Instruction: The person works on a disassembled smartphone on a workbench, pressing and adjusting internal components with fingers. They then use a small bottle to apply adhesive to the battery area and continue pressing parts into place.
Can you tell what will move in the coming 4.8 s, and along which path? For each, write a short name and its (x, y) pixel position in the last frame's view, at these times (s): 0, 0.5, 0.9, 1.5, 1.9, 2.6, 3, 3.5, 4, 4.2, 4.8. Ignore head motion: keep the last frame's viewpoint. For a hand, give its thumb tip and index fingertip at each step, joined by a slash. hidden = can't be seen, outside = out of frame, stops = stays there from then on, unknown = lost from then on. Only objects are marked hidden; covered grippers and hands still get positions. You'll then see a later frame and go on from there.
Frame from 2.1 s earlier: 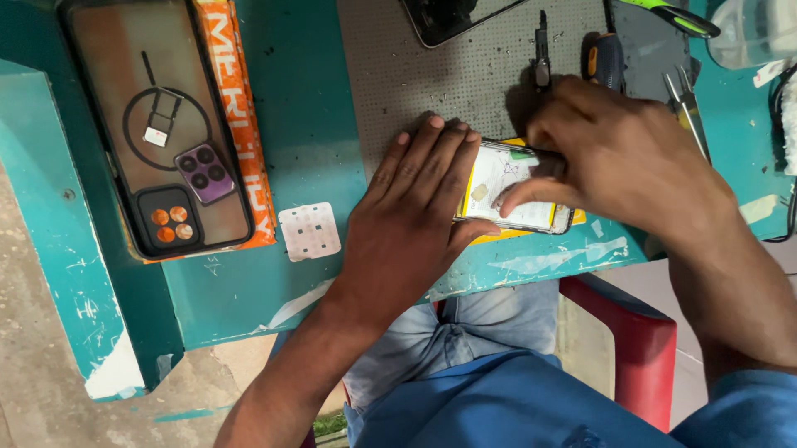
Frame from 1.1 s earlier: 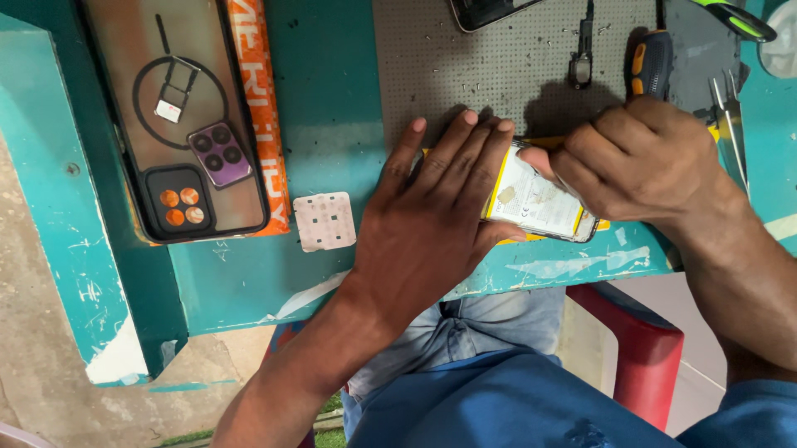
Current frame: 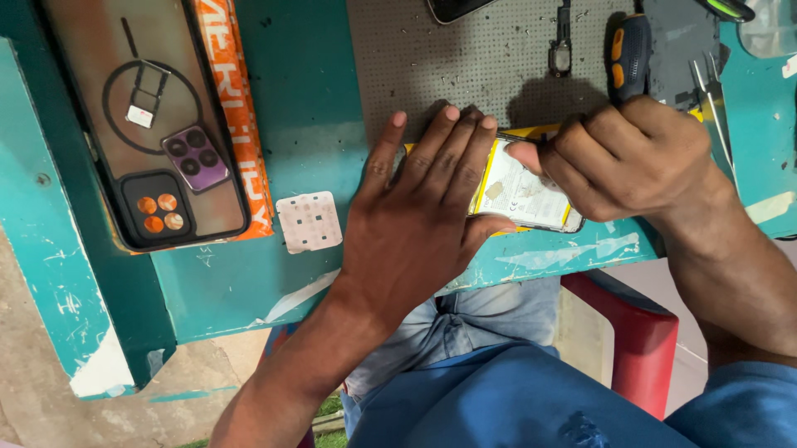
white phone battery with yellow edges: (526, 188) (526, 186) (528, 190) (536, 240) (535, 241) (537, 232) stops
opened smartphone chassis: (504, 182) (502, 181) (498, 176) (516, 176) (515, 171) (511, 166) (501, 163) (502, 160) (480, 160) (480, 164) (480, 169)
left hand: (523, 227)/(484, 124) (516, 224)/(483, 122) (513, 228)/(480, 122) (476, 208)/(482, 126) (472, 215)/(481, 127) (480, 223)/(477, 135) (484, 221)/(469, 152) (483, 210)/(467, 155) (465, 202)/(460, 150) (466, 201)/(461, 148) (459, 180)/(457, 149)
right hand: (525, 130)/(586, 154) (528, 131)/(592, 157) (533, 138)/(593, 153) (552, 267)/(587, 250) (538, 281)/(577, 248) (568, 288)/(576, 261) (566, 195)/(536, 174) (585, 233)/(542, 196) (535, 213)/(491, 180) (507, 200)/(475, 172) (512, 178)/(512, 172)

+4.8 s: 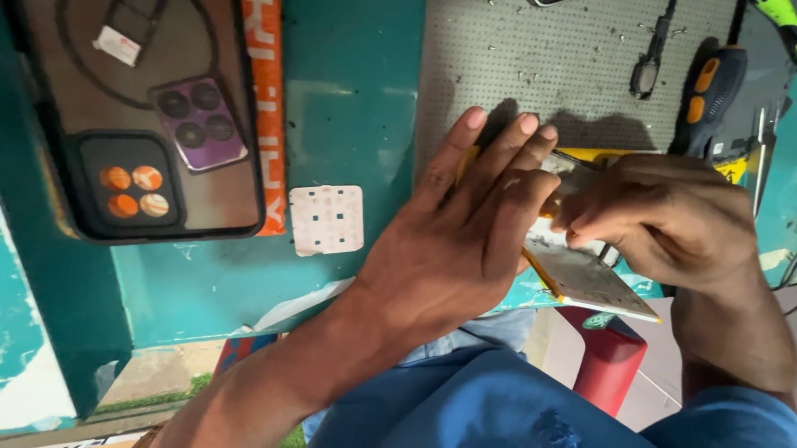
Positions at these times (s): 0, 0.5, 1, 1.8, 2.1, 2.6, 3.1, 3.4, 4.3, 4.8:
opened smartphone chassis: (554, 203) (564, 194) stops
left hand: (521, 209)/(532, 174) (521, 205)/(539, 169) (532, 204)/(532, 172) (528, 206)/(540, 168) (531, 202)/(539, 166) stops
right hand: (578, 216)/(583, 211) (566, 224)/(574, 203) (573, 243)/(564, 207) (561, 218)/(543, 204) (550, 222)/(532, 209) (546, 210)/(540, 198) (550, 225)/(541, 199) (549, 218)/(540, 200) stops

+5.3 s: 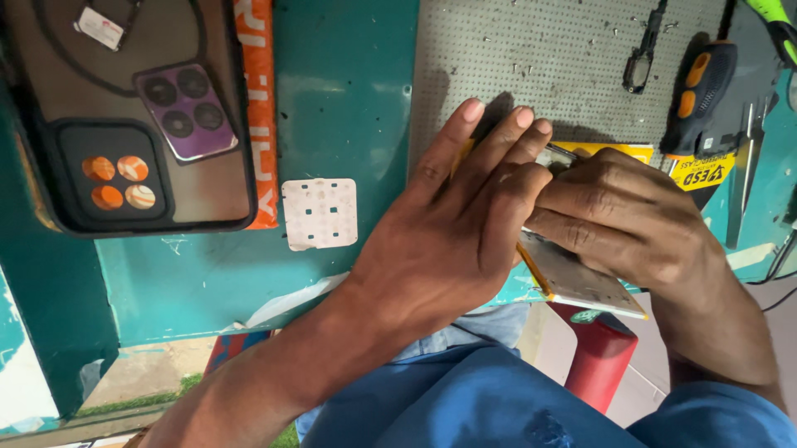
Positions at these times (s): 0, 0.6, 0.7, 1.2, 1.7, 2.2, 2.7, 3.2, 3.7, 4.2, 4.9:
left hand: (518, 197)/(516, 173) (509, 207)/(516, 172) (507, 216)/(518, 172) (503, 218)/(516, 168) (506, 236)/(516, 172) (505, 243)/(517, 203) (508, 253)/(512, 225) (505, 245)/(506, 224) (502, 250)/(496, 228) (495, 248)/(491, 227) (494, 256)/(500, 226)
right hand: (536, 231)/(529, 206) (546, 234)/(528, 212) (548, 226)/(529, 207) (536, 248)/(526, 228) (537, 230)/(515, 209) (613, 228)/(593, 231) (599, 251)/(587, 240) (584, 255)/(558, 237) (568, 248)/(537, 228) (555, 237)/(517, 217) (560, 241)/(529, 222)

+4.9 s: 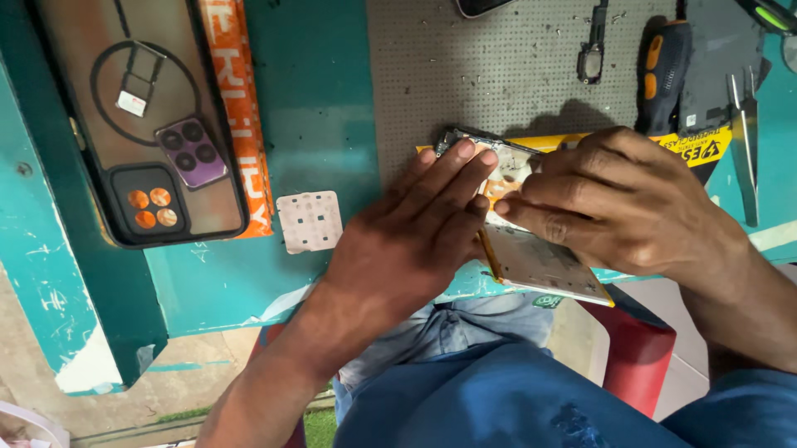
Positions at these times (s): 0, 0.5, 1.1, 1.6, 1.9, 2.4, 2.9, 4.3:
white phone battery with yellow edges: (544, 264) (544, 264) (554, 265) (561, 222) (553, 224) (554, 229) (564, 242) (763, 363)
opened smartphone chassis: (517, 182) (515, 184) (520, 196) (518, 194) (520, 197) (521, 201) (522, 200) (531, 201)
left hand: (468, 233)/(470, 206) (473, 237)/(477, 200) (482, 230)/(471, 210) (494, 241)/(472, 209) (493, 250)/(466, 217) (493, 249)/(468, 215) (495, 247)/(467, 215) (477, 233)/(487, 220)
right hand: (541, 216)/(500, 200) (547, 214)/(491, 197) (549, 216)/(489, 208) (580, 204)/(552, 167) (594, 222)/(577, 170) (581, 216)/(568, 167) (589, 223)/(582, 182) (754, 165)/(796, 124)

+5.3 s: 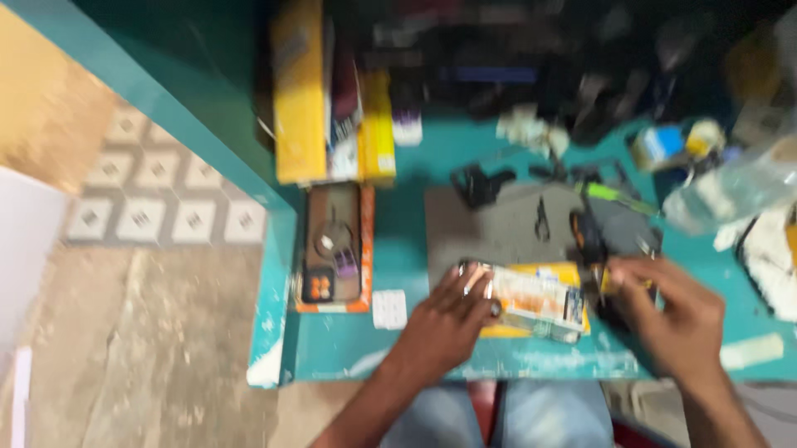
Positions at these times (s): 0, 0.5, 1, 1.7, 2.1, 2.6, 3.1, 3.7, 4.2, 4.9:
white phone battery with yellow edges: (536, 321) (508, 265) stops
opened smartphone chassis: (517, 299) (550, 309) (512, 271) (509, 266) (500, 276) (504, 280) (495, 283) (498, 282) (492, 276) (493, 278)
glue tube with blue nozzle: hidden hidden hidden (685, 100) hidden hidden hidden (696, 286) (512, 171) (487, 183)
small blue glue cap: hidden hidden hidden (638, 114) hidden hidden hidden (681, 356) (513, 225) (505, 226)
left hand: (491, 317)/(487, 305) (502, 317)/(499, 298) (470, 294)/(465, 279) (469, 287)/(467, 276) (470, 292)/(462, 280) (476, 294)/(468, 277) (471, 295)/(461, 277) (470, 293)/(459, 278) (465, 291)/(457, 269) (458, 289)/(455, 272)
right hand: (615, 274)/(618, 265) (636, 321)/(639, 310) (692, 210)/(713, 194) (670, 162)/(755, 121) (749, 144)/(756, 86) (710, 75)/(711, 60) (759, 96)/(759, 76) (740, 218)/(738, 205) (525, 161)/(510, 130) (489, 174)/(477, 159)

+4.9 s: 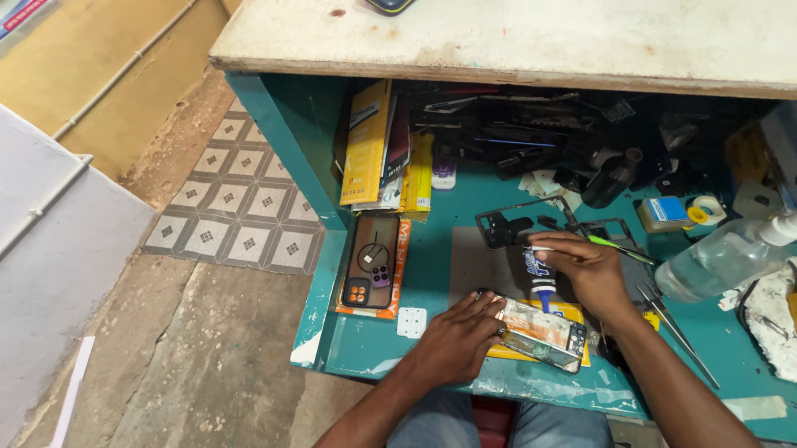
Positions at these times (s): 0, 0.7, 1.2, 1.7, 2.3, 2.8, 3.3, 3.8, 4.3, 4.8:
glue tube with blue nozzle: (539, 265) (525, 275) (519, 272) (512, 276) (509, 272) (511, 271) (510, 276) (514, 273) (524, 268) (532, 264)
small blue glue cap: (545, 305) (522, 307) (514, 308) (496, 305) (482, 286) (482, 280) (480, 290) (486, 285) (475, 301) (501, 325)
left hand: (496, 339)/(496, 326) (505, 351)/(506, 333) (486, 338)/(507, 328) (498, 315)/(492, 303) (481, 293)/(483, 276) (480, 284)/(481, 283) (481, 280)/(481, 305) (486, 284)/(486, 275) (472, 293)/(481, 297) (492, 319)/(505, 324)
right hand: (543, 257)/(536, 243) (536, 265)/(529, 252) (527, 264)/(522, 250) (520, 271)/(516, 245) (513, 275)/(512, 250) (515, 273)/(514, 259) (515, 277)/(513, 264) (518, 274)/(518, 262) (526, 270)/(528, 257) (532, 264)/(534, 252)

